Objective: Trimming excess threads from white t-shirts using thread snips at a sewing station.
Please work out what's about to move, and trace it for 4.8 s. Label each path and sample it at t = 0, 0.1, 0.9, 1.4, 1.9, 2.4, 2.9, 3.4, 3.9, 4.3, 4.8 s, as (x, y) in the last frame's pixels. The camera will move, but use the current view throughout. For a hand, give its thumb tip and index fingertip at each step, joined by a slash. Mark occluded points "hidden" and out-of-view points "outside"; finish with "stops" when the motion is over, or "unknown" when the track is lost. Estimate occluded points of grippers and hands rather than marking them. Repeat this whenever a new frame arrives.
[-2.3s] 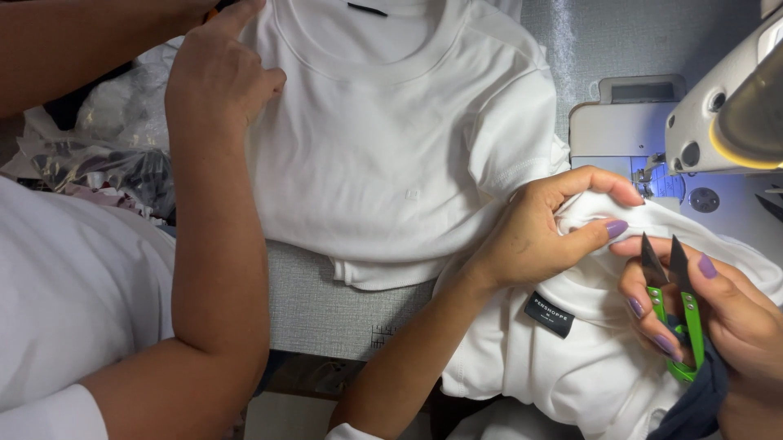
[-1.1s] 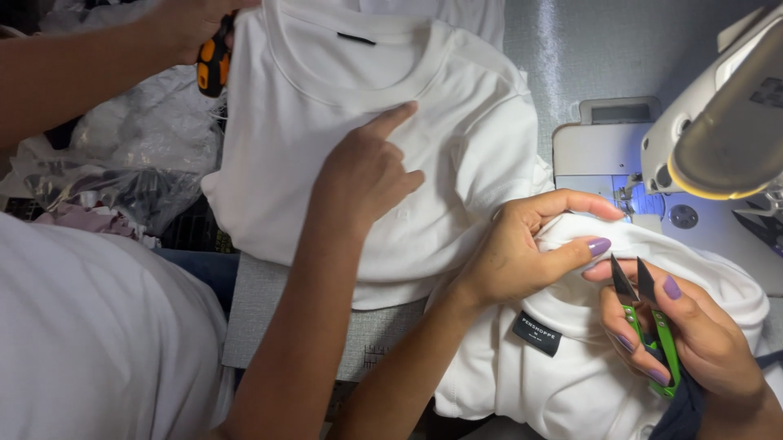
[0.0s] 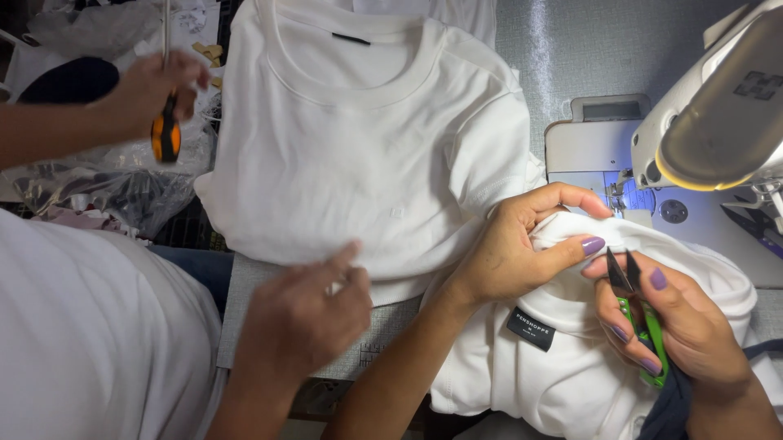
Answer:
white t-shirt with black label: (557, 342) (557, 345) (568, 346) stops
left hand: (592, 240)/(602, 216) (593, 238)/(602, 217) (597, 237)/(599, 217) (600, 238)/(592, 217) (598, 238)/(598, 221) (599, 239)/(597, 222) (596, 238)/(596, 223) (597, 240)/(597, 227) (596, 241)/(600, 227) (601, 242)/(591, 224) (603, 242)/(581, 227)
right hand: (645, 269)/(588, 275) (636, 268)/(595, 281) (656, 270)/(591, 283) (658, 272)/(590, 282) (650, 270)/(599, 293) (644, 266)/(598, 287) (646, 267)/(600, 292) stops

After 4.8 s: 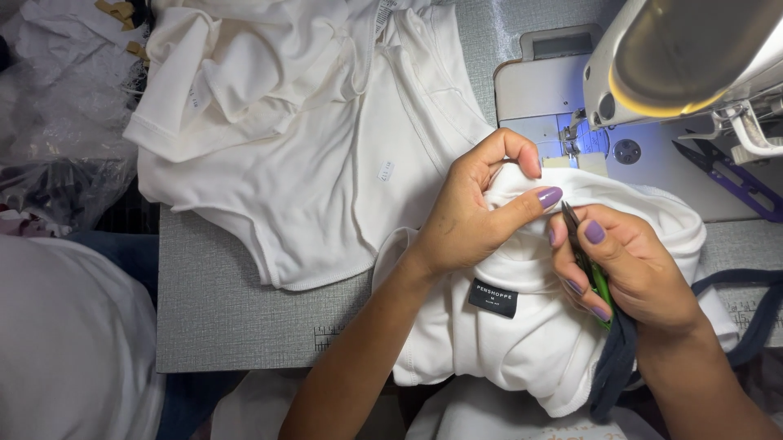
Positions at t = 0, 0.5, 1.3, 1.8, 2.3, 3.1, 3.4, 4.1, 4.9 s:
green thread snips with navy strap: (587, 265) (625, 280) (685, 332) (716, 359) (607, 293) (618, 298) (618, 298) (605, 295) (615, 294)
white t-shirt with black label: (526, 312) (536, 304) (595, 310) (561, 290) (535, 301) stops
left hand: (554, 192)/(529, 177) (544, 186)/(550, 164) (559, 287)/(564, 253) (544, 185)/(557, 201) (544, 206)/(563, 176) (542, 220)/(552, 216) (540, 219)/(549, 217) (541, 223)/(553, 218) (540, 218)/(553, 197)
right hand: (584, 225)/(557, 245) (648, 222)/(573, 246) outside/(775, 253) (748, 311)/(673, 263) (623, 254)/(550, 252) (625, 261)/(544, 257) (625, 259)/(544, 257) (599, 263)/(549, 269) (618, 257)/(552, 272)

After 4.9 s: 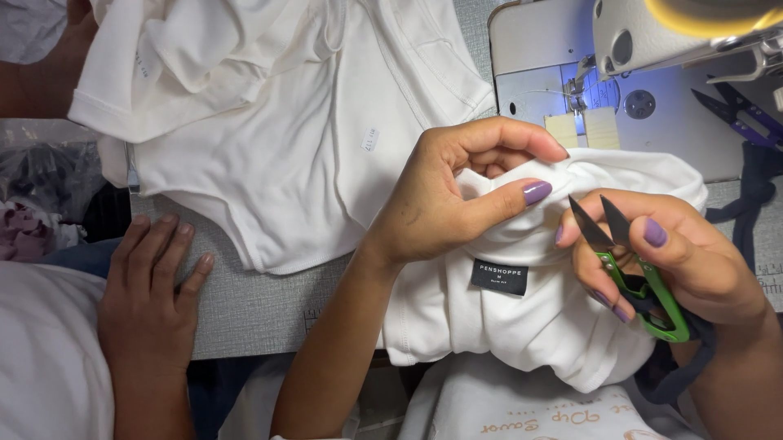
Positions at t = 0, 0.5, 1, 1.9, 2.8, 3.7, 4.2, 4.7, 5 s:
green thread snips with navy strap: (628, 268) (620, 269) (617, 270) (616, 267) (614, 266) (616, 265) (611, 266) (692, 214) (657, 216)
left hand: (542, 184)/(558, 160) (543, 187)/(556, 158) (542, 189)/(550, 163) (544, 190)/(551, 168) (546, 190)/(548, 174) (541, 187)/(549, 173) (546, 189)/(550, 178) (553, 189)/(549, 180) (559, 198)/(541, 178)
right hand: (633, 226)/(556, 243) (618, 221)/(551, 247) (618, 225)/(551, 248) (606, 223)/(555, 243) (601, 221)/(552, 246) (615, 218)/(552, 248) (596, 223)/(561, 247) (618, 202)/(620, 162) (618, 175)/(613, 187)

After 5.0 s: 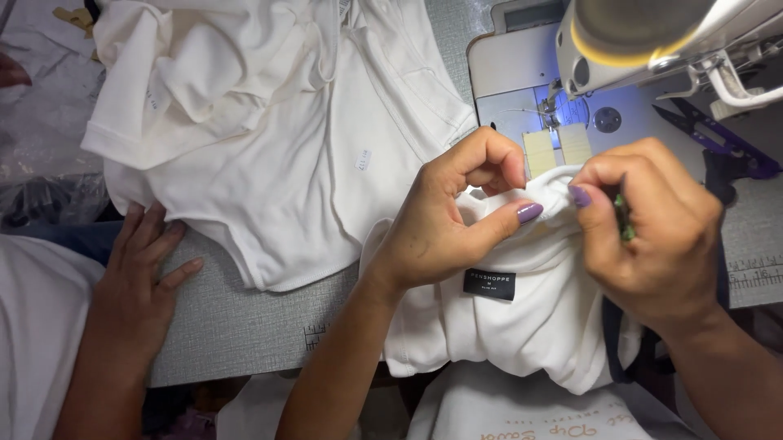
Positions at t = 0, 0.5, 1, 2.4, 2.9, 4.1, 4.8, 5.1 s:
green thread snips with navy strap: (624, 218) (652, 224) (658, 193) (682, 273) (593, 249) (605, 252) (603, 253) (592, 255)
white t-shirt with black label: (536, 281) (540, 284) (551, 277) (555, 268) (536, 271) (532, 268) (534, 272) (531, 274)
left hand: (535, 204)/(518, 187) (532, 196)/(501, 187) (526, 197)/(473, 188) (507, 195)/(484, 189) (518, 194)/(533, 174) (512, 196)/(535, 180) (512, 203)/(539, 186) (508, 204)/(536, 186)
right hand: (587, 183)/(584, 194) (601, 199)/(599, 203) (620, 166)/(608, 171) (684, 278)/(610, 208) (599, 213)/(530, 218) (612, 200)/(547, 240) (617, 201)/(548, 234) (598, 200)/(542, 242)

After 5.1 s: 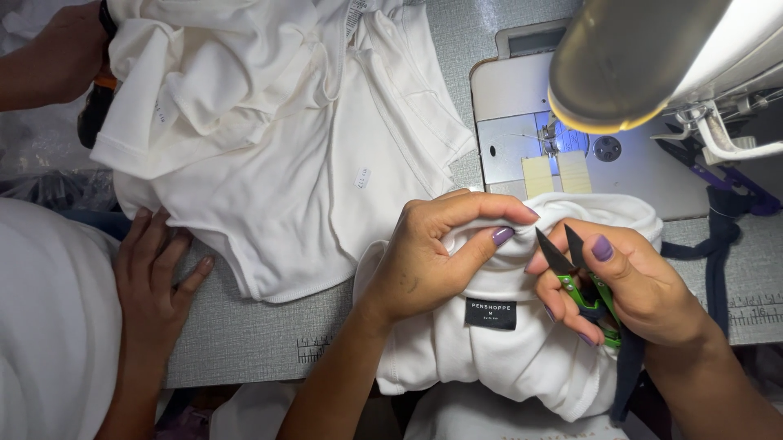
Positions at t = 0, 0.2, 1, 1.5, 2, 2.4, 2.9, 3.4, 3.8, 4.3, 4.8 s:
green thread snips with navy strap: (582, 288) (581, 287) (577, 300) (560, 303) (567, 299) (564, 298) (563, 297) (571, 293) (598, 289) (565, 301) (565, 301)
white t-shirt with black label: (520, 306) (520, 306) (513, 308) (500, 308) stops
left hand: (500, 234)/(527, 218) (500, 234)/(527, 219) (494, 220)/(505, 186) (495, 226)/(509, 186) (493, 235)/(509, 194) (501, 235)/(509, 192) (502, 233)/(507, 198) (502, 235)/(510, 208) (498, 237)/(512, 198) (503, 234)/(506, 194) (507, 235)/(496, 202)
right hand: (588, 236)/(534, 271) (590, 233)/(539, 267) (587, 246)/(529, 280) (567, 248)/(517, 283) (575, 254)/(515, 270) (574, 256)/(515, 275) (572, 254)/(515, 269) (561, 251)/(534, 275) (594, 264)/(545, 255) (568, 254)/(507, 279) (570, 251)/(509, 278)

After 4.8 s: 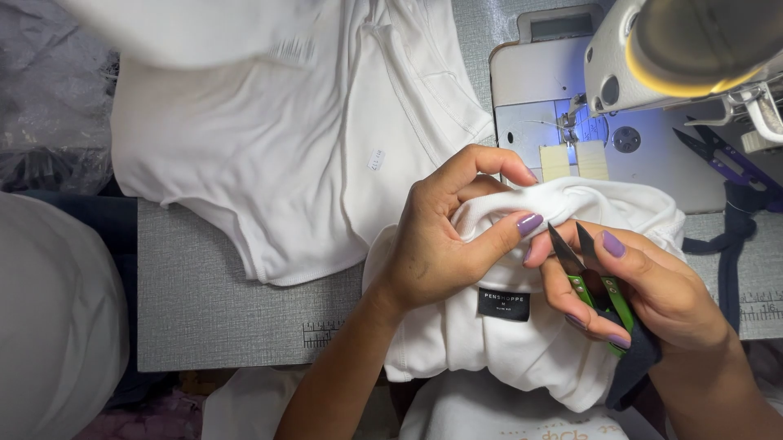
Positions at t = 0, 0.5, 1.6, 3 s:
left hand: (535, 219)/(526, 184) (516, 206)/(543, 180) (539, 217)/(529, 181) (505, 191)/(470, 179)
right hand: (599, 236)/(531, 264) (619, 229)/(543, 260) (611, 228)/(540, 261) (612, 245)/(533, 283)

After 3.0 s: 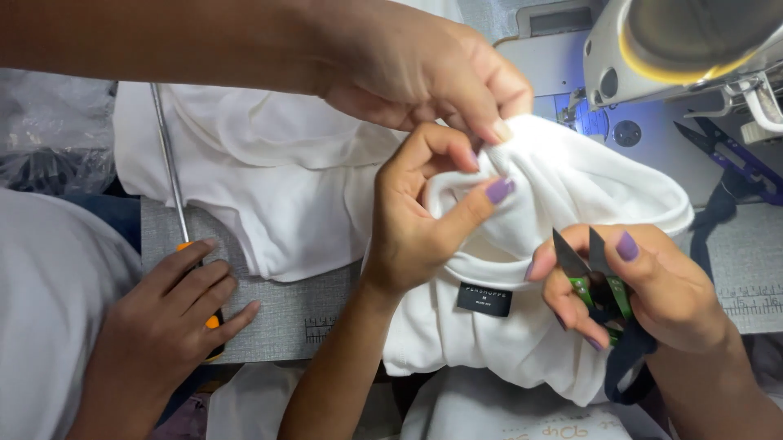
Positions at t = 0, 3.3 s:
green thread snips with navy strap: (595, 291) outside
white t-shirt with black label: (520, 279) (525, 200)
left hand: (503, 185)/(468, 173) (194, 245)/(226, 234)
right hand: (610, 238)/(532, 277) (742, 168)/(742, 153)

